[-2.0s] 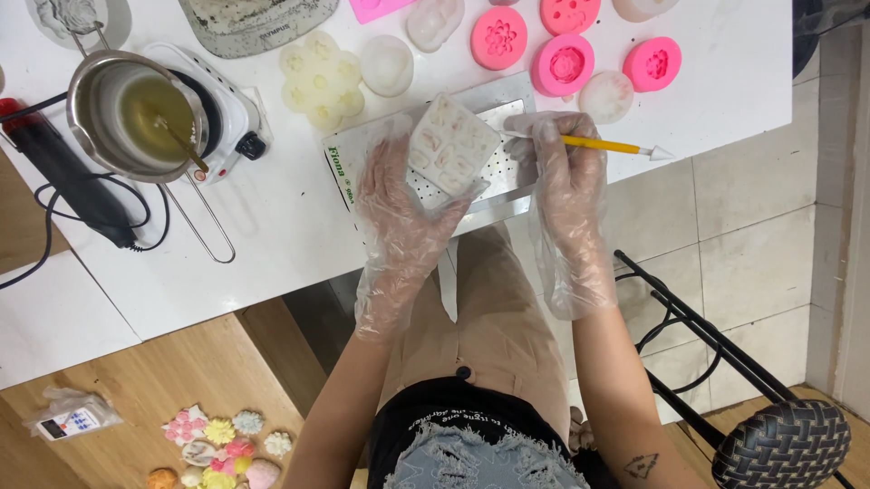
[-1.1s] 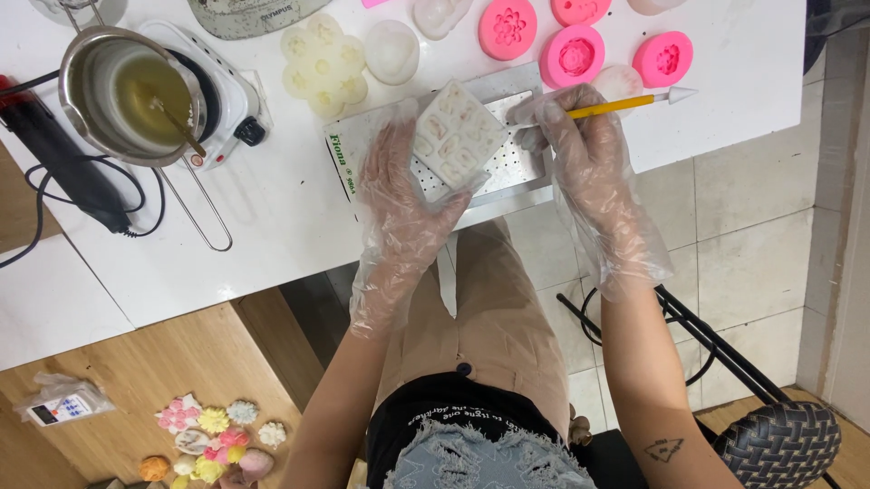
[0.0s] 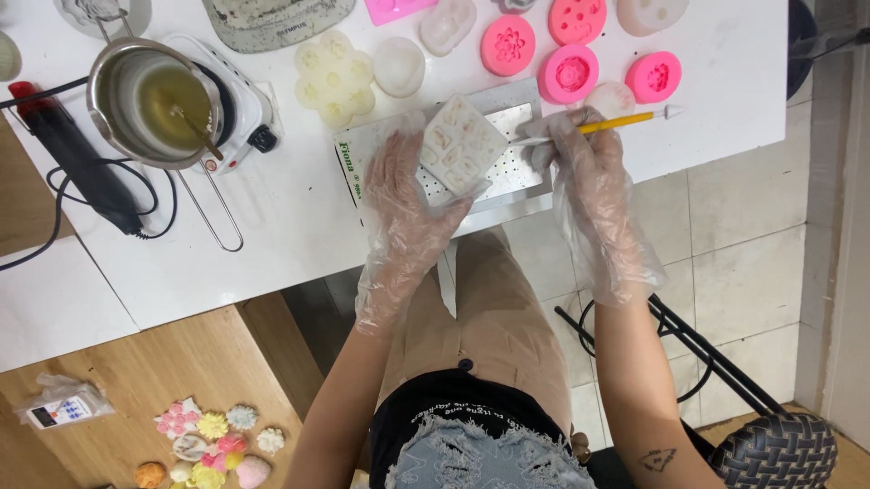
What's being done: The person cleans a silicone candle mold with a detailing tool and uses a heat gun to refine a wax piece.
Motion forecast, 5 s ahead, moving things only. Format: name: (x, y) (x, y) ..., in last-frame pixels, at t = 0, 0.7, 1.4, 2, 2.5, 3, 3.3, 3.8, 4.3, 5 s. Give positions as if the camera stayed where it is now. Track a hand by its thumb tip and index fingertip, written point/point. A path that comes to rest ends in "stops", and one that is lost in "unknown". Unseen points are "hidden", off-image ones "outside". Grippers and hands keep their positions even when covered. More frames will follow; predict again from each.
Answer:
white square silicone mold: (462, 145) (270, 150) (105, 126) (107, 119) (106, 123) (87, 139) (94, 146) (91, 148) (126, 119) (571, 145)
yellow-handled detailing tool: (606, 125) (432, 129) (271, 115) (265, 122) (268, 104) (306, 106) (310, 108) (327, 111) (454, 79) (813, 131)
left hand: (468, 200)/(413, 134) (318, 194)/(208, 147) (167, 145)/(13, 102) (169, 142)/(18, 94) (169, 146)/(15, 100) (146, 156)/(2, 118) (146, 161)/(13, 130) (150, 167)/(7, 133) (235, 221)/outside (582, 242)/(462, 112)
right hand: (557, 121)/(551, 124) (378, 124)/(386, 125) (225, 104)/(224, 93) (228, 125)/(224, 106) (226, 109)/(229, 86) (262, 104)/(271, 85) (268, 107)/(277, 89) (281, 106)/(290, 90) (405, 56)/(394, 48) (841, 91)/(756, 48)

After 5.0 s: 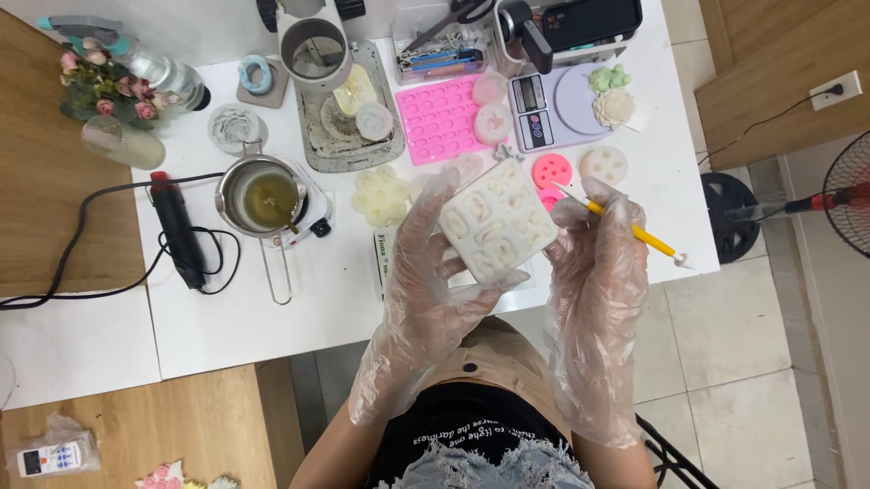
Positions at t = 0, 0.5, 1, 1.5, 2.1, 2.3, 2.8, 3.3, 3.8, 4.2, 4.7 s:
white square silicone mold: (498, 221) (480, 228) (473, 243) (477, 250) (480, 253) (481, 253) (481, 253) (489, 260) (513, 262) (515, 253) (468, 260)
yellow-handled detailing tool: (628, 228) (593, 235) (587, 249) (598, 260) (595, 261) (596, 260) (596, 260) (601, 262) (625, 265) (664, 272) (677, 235)
left hand: (514, 282)/(444, 199) (494, 282)/(438, 197) (473, 300)/(426, 213) (483, 310)/(424, 214) (481, 309)/(431, 225) (480, 310)/(434, 222) (479, 314)/(435, 224) (483, 323)/(443, 226) (508, 324)/(459, 222) (508, 303)/(473, 217) (472, 291)/(450, 222)
right hand: (630, 209)/(597, 189) (590, 214)/(561, 204) (586, 230)/(557, 218) (602, 244)/(571, 231) (597, 242)/(567, 229) (598, 241)/(568, 229) (595, 242)/(567, 230) (602, 244)/(571, 235) (625, 248)/(594, 241) (652, 249)/(621, 241) (655, 220)/(638, 222)

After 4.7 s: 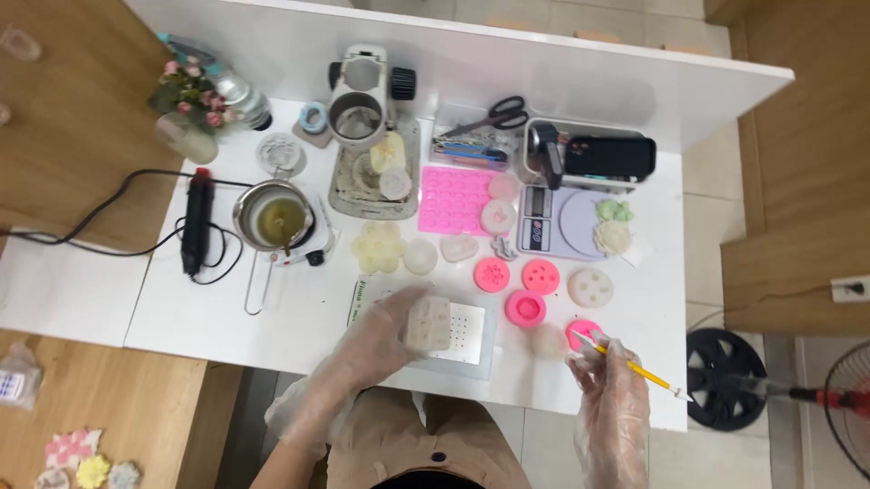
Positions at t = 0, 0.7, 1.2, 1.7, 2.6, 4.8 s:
yellow-handled detailing tool: (635, 367) (426, 244) (350, 167) (337, 160) (342, 166) (342, 166)
black handheld fan: (551, 158) (551, 158) (551, 158) (551, 158) (551, 158) (527, 147)
left hand: (422, 354)/(423, 283) (367, 333)/(372, 282) (233, 258)/(232, 241) (261, 277)/(277, 277) (234, 263)/(240, 254) unknown
right hand: (617, 345)/(602, 342) (430, 252)/(441, 269) (358, 190)/(381, 196) (360, 188)/(379, 193) (343, 258)/(335, 257) (520, 178)/(534, 170)

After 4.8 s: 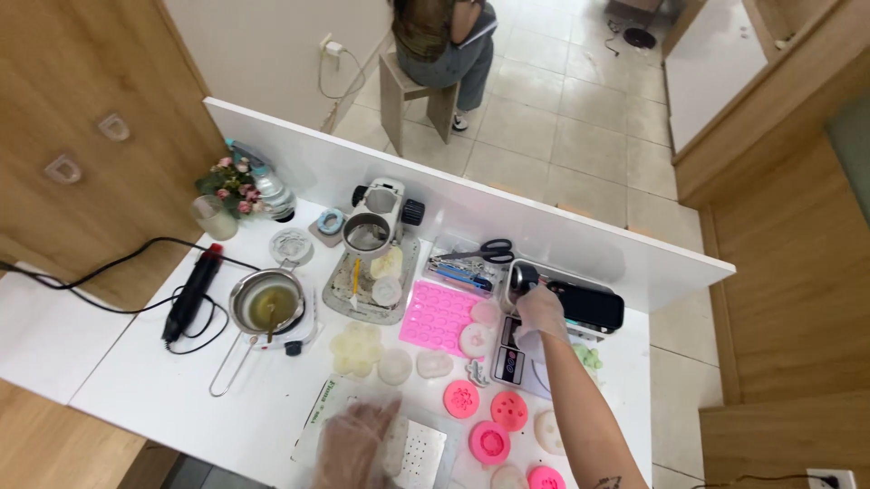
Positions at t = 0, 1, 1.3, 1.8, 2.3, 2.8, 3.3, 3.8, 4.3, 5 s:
white square silicone mold: hidden (435, 259) (432, 246) (423, 267) (424, 283) (456, 319) (461, 308) (455, 294) stops
black handheld fan: (526, 281) (544, 296) (540, 292) (532, 300) (536, 304) (563, 334) (589, 330) (567, 320) (552, 317) (534, 317)
right hand: (518, 308)/(531, 302) (536, 310)/(537, 308) (531, 305)/(527, 298) (518, 316)/(521, 301) (498, 326)/(528, 301) (546, 349)/(541, 327) (598, 345)/(542, 351) (584, 340)/(528, 344) (507, 345)/(522, 315) (516, 341)/(549, 314)

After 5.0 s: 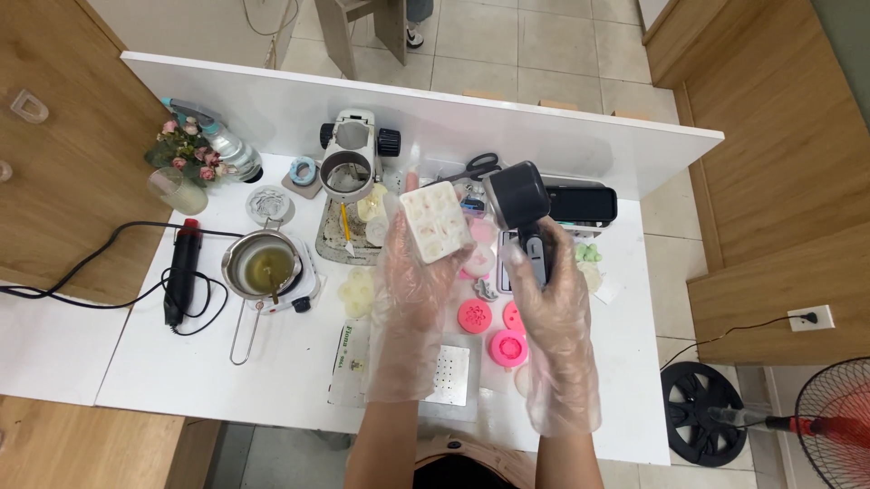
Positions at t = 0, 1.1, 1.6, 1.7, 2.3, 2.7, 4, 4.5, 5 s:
white square silicone mold: (436, 221) (445, 229) (450, 233) (452, 236) (454, 230) (457, 233) (450, 235) stops
black handheld fan: (523, 223) (517, 244) (505, 252) (513, 251) (514, 242) (512, 242) (497, 257) (533, 235) (509, 248)
left hand: (398, 211)/(413, 172) (407, 220)/(440, 187) (413, 221)/(451, 187) (415, 225)/(452, 188) (423, 217)/(448, 184) (428, 220)/(454, 188) (417, 221)/(449, 189) stops
right hand: (511, 252)/(540, 221) (481, 255)/(505, 233) (471, 263)/(490, 239) (477, 260)/(494, 237) (486, 249)/(505, 224) (481, 250)/(504, 226) (475, 263)/(488, 232) (500, 245)/(514, 223) (488, 252)/(506, 230)

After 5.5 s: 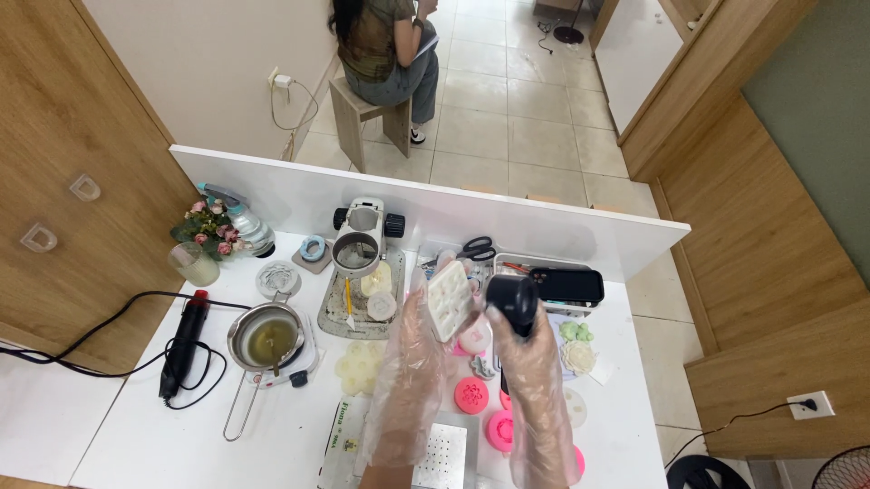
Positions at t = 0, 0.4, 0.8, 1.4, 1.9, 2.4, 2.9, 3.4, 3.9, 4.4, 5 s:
white square silicone mold: (449, 300) (448, 294) (437, 299) (423, 295) (407, 286) (400, 284) (405, 284) (402, 286) (403, 289) (403, 286) (402, 365)
black handheld fan: (514, 307) (489, 319) (515, 314) (501, 319) (468, 324) (472, 304) (452, 319) (465, 306) (468, 315) (477, 305) (464, 391)
left hand: (415, 284)/(447, 256) (420, 284)/(446, 261) (407, 286)/(434, 262) (390, 282)/(421, 256) (365, 275)/(405, 248) (354, 271)/(400, 243) (362, 272)/(409, 245) (356, 269)/(403, 246) (353, 268)/(410, 243) (357, 269)/(406, 246) (361, 337)/(409, 329)
right hand: (489, 312)/(507, 291) (470, 332)/(485, 302) (481, 320)/(494, 308) (474, 326)/(484, 308) (443, 330)/(456, 303) (438, 317)/(453, 293) (430, 334)/(454, 305) (435, 320)/(462, 296) (440, 332)/(465, 297) (445, 318)/(468, 291) (445, 385)/(453, 388)

